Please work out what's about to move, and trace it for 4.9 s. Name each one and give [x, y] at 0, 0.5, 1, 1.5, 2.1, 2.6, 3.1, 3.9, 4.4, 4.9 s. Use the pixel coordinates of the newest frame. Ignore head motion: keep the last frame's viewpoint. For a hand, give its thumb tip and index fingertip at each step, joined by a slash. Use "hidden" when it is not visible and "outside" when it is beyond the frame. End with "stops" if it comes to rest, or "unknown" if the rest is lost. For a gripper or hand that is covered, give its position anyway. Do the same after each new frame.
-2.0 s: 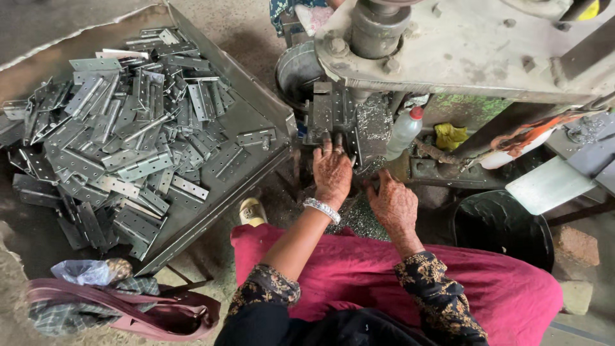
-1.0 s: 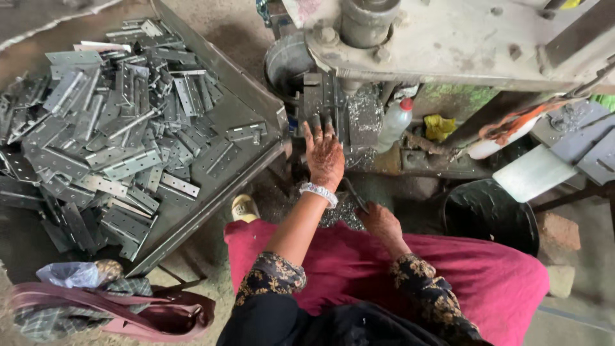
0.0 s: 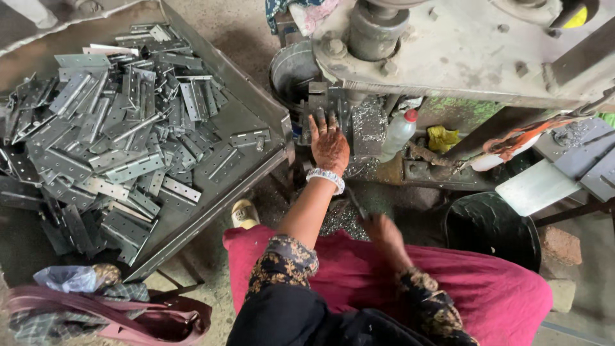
bent metal lever handle: [357, 204] [359, 211] [374, 166] [358, 189] [357, 204] [356, 200] [357, 194] [358, 188] [360, 190] [359, 194]
steel hinge with holes: [337, 108] [336, 108] [338, 128] [336, 141] [336, 126] [335, 120] [335, 114] [336, 105] stops
steel hinge with holes: [219, 161] [219, 161] [219, 161] [219, 161] [219, 161] [219, 161] [219, 161] [219, 161] [221, 155] [335, 134]
left hand: [339, 134]/[332, 121] [339, 126]/[334, 115] [342, 151]/[347, 139] [350, 159]/[332, 162] [349, 145]/[334, 128] [345, 148]/[335, 136] [340, 136]/[335, 126] [289, 151]/[282, 138] [240, 160]/[227, 147] [347, 148]/[338, 135]
right hand: [358, 214]/[373, 217] [358, 221]/[370, 223] [367, 170]/[380, 165] [357, 191]/[372, 183] [360, 220]/[364, 214] [361, 210]/[366, 210] [361, 212]/[370, 220] [365, 201]/[386, 186] [368, 191]/[382, 182] [360, 200]/[376, 199]

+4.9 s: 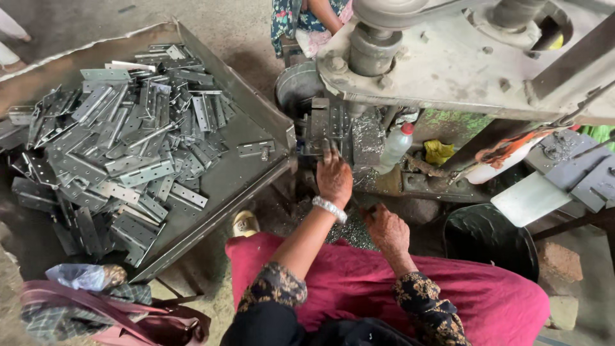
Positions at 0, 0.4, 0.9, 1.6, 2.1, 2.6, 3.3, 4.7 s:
bent metal lever handle: [359, 205] [359, 218] [360, 223] [361, 217] [360, 213] [372, 189] [359, 203] [362, 224]
steel hinge with holes: [336, 146] [338, 133] [336, 126] [335, 125] [335, 126] [333, 162] [337, 140] [338, 123]
left hand: [348, 161]/[339, 148] [348, 155]/[336, 141] [342, 156]/[337, 141] [340, 146]/[332, 135] [341, 144]/[334, 136] [330, 178]/[337, 166] [350, 158]/[337, 143] [343, 143]/[337, 137]
right hand: [360, 211]/[375, 211] [357, 224]/[372, 229] [359, 232]/[367, 235] [358, 226]/[371, 228] [360, 228]/[375, 231] [371, 201]/[382, 189] [356, 212]/[375, 215] [360, 233]/[373, 234]

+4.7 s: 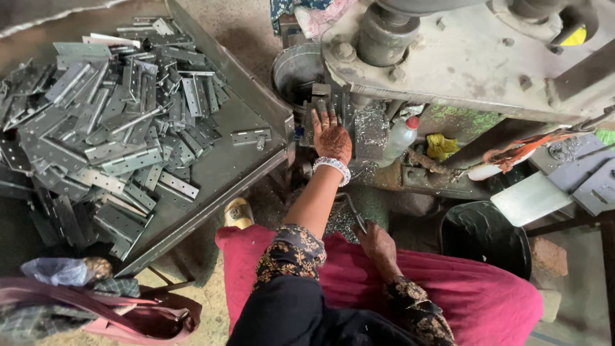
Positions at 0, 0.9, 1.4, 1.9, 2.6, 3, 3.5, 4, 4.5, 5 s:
bent metal lever handle: [357, 215] [354, 175] [365, 176] [362, 196] [358, 217] [359, 209] [360, 208] [359, 197] [357, 214] [371, 174]
steel hinge with holes: [251, 136] [229, 149] [315, 188] [343, 145] [339, 115] [340, 112] [339, 114] [338, 110] [339, 111] [329, 162]
left hand: [343, 132]/[336, 126] [238, 152]/[226, 148] [326, 180]/[320, 162] [334, 141]/[331, 130] [349, 148]/[333, 129] [345, 148]/[337, 133] [343, 152]/[338, 138] [340, 141]/[336, 129] [342, 130]/[338, 120] [328, 169]/[337, 157]
right hand: [355, 225]/[368, 226] [336, 176]/[347, 166] [320, 201]/[327, 187] [359, 158]/[369, 141] [357, 227]/[371, 226] [357, 219]/[369, 217] [358, 211]/[375, 213] [355, 215]/[373, 215] [355, 220]/[372, 219] [366, 175]/[383, 165]

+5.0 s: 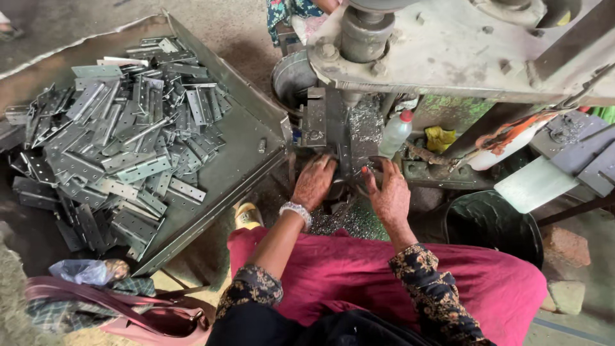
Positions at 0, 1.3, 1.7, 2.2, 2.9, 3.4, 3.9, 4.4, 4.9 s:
bent metal lever handle: [370, 169] [362, 210] [362, 209] [361, 205] [350, 181] [348, 181] [350, 183] [360, 194] [362, 212]
steel hinge with holes: [330, 161] [335, 126] [334, 120] [334, 115] hidden hidden hidden hidden hidden
steel hinge with holes: [185, 192] [185, 192] [185, 192] [185, 192] [184, 185] [182, 186] [186, 193] [336, 143] [334, 132]
left hand: [330, 168]/[337, 157] [345, 143]/[339, 131] [342, 138]/[336, 129] [342, 137]/[338, 129] [212, 186]/[181, 184] [213, 175]/[179, 179] [198, 180]/[187, 173] [347, 162]/[345, 146] [344, 152]/[335, 139]
right hand: [365, 171]/[382, 161] [360, 216]/[374, 216] [357, 217]/[372, 219] [359, 215]/[373, 214] [362, 182]/[377, 180] [357, 187]/[367, 183] [356, 191]/[370, 183] [357, 200]/[373, 193] [361, 224]/[372, 219]

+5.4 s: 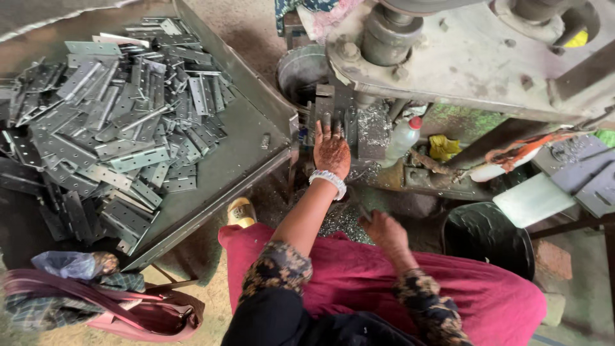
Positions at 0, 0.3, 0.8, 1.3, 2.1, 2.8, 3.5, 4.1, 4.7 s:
bent metal lever handle: [361, 208] [360, 216] [361, 208] [372, 190] [360, 210] [361, 211] [360, 216] [369, 183] [367, 185]
steel hinge with holes: [342, 123] [341, 117] [340, 114] [349, 133] [340, 128] [341, 118] [343, 113] hidden hidden
left hand: [345, 143]/[340, 128] [345, 138]/[342, 122] [343, 137]/[338, 127] [363, 140]/[360, 139] [347, 150]/[343, 142] [346, 140]/[342, 129] [346, 138]/[341, 127] [305, 141]/[297, 132] [229, 125]/[224, 120]
right hand: [358, 222]/[373, 218] [358, 223]/[372, 220] [358, 217]/[372, 215] [363, 192]/[375, 188] [356, 219]/[371, 218] [359, 218]/[375, 219] [356, 220]/[370, 221] [379, 179]/[387, 177] [383, 179]/[392, 180]

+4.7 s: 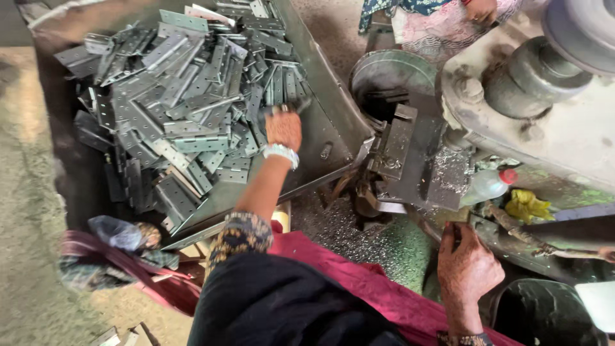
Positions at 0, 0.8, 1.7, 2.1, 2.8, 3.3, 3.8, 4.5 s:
bent metal lever handle: [428, 225] [431, 217] [422, 228] [418, 226] [417, 229] [407, 242] [411, 236] [410, 241]
steel hinge with holes: [288, 108] [357, 176] [408, 166] [399, 172] [406, 166] [411, 155] [414, 146] [417, 134]
left hand: [292, 118]/[289, 111] [365, 186]/[353, 162] [409, 196]/[402, 188] [394, 189]/[419, 170] [411, 194]/[407, 175] [413, 183]/[406, 166] [413, 175]/[409, 157] [414, 162]/[412, 152]
right hand: [448, 224]/[459, 228] [365, 218]/[384, 197] [429, 233]/[438, 235] [424, 234]/[436, 236] [420, 235]/[434, 235] [402, 253]/[418, 260] [401, 249]/[417, 254] [404, 254]/[421, 263]

